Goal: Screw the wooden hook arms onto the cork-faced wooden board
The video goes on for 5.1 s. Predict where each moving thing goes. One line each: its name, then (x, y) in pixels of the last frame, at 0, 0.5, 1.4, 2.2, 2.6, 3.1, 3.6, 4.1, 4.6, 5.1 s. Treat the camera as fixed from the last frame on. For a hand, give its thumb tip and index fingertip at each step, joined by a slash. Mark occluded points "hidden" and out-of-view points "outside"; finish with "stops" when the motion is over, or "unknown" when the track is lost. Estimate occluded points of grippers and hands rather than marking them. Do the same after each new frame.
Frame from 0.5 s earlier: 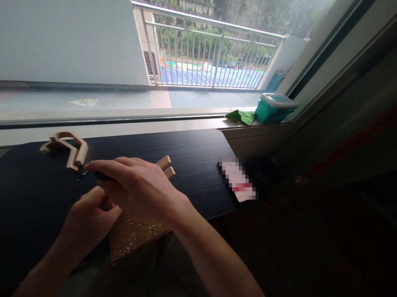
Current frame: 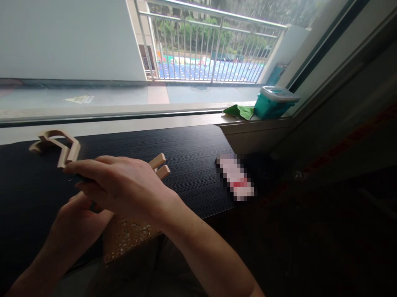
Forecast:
black-handled screwdriver: (86, 179) (89, 175) (79, 179) (58, 205) (56, 207) (54, 209) (57, 208) (59, 209) (60, 206) (58, 209)
wooden hook arm: (163, 172) (163, 171) hidden (104, 204) (104, 205) (105, 204) stops
right hand: (83, 183)/(62, 177) (78, 184)/(78, 169) (58, 188)/(76, 182) (71, 203)/(67, 209) (54, 205)/(56, 211) (62, 199)/(71, 204) (67, 200)/(71, 204) (73, 202)/(77, 205) (68, 203)/(76, 205) (65, 204)/(75, 205)

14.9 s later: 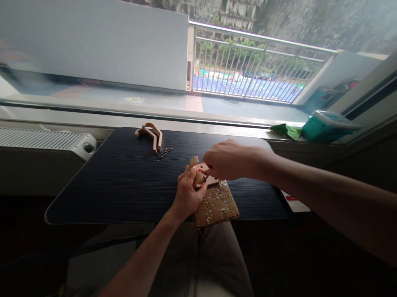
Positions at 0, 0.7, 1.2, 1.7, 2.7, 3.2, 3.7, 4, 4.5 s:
right hand: (212, 171)/(212, 172) (211, 170)/(214, 168) (212, 169)/(215, 169) (215, 167)/(218, 169) (224, 157)/(220, 154) (224, 151)/(222, 153) (222, 156)/(218, 161) (220, 163)/(215, 166) (213, 168)/(215, 169)

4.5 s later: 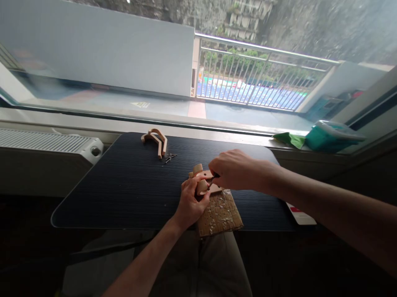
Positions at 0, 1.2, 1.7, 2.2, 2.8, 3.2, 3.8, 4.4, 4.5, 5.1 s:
black-handled screwdriver: (215, 176) (213, 180) (209, 180) (211, 177) (209, 181) (210, 182) (211, 178) (211, 181) (210, 181) (216, 177)

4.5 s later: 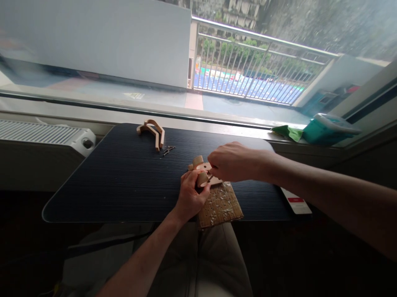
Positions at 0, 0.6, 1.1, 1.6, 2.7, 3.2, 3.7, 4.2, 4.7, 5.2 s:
black-handled screwdriver: (213, 172) (219, 169) (218, 168) (216, 169) (222, 142) (217, 133) (218, 136) stops
wooden hook arm: (213, 181) (214, 182) (215, 180) (214, 180) (214, 163) (215, 155) stops
wooden hook arm: (203, 166) (203, 166) (203, 166) (203, 166) (211, 153) (214, 144) stops
cork-faced wooden board: (219, 204) (219, 204) (219, 204) (219, 204) (220, 182) (214, 173) stops
left hand: (208, 184)/(205, 174) (208, 184)/(206, 175) (208, 184)/(206, 174) (208, 184)/(206, 175) (211, 180)/(197, 155) (207, 154)/(205, 153) (205, 160)/(206, 152) (207, 158)/(205, 153) stops
right hand: (216, 171)/(219, 172) (217, 172)/(219, 170) (221, 171)/(226, 171) (215, 165)/(221, 167) (220, 139)/(216, 133) (218, 138)/(210, 126) (219, 134)/(213, 132) (216, 134)/(206, 128) (217, 134)/(208, 125) (218, 135)/(208, 130)

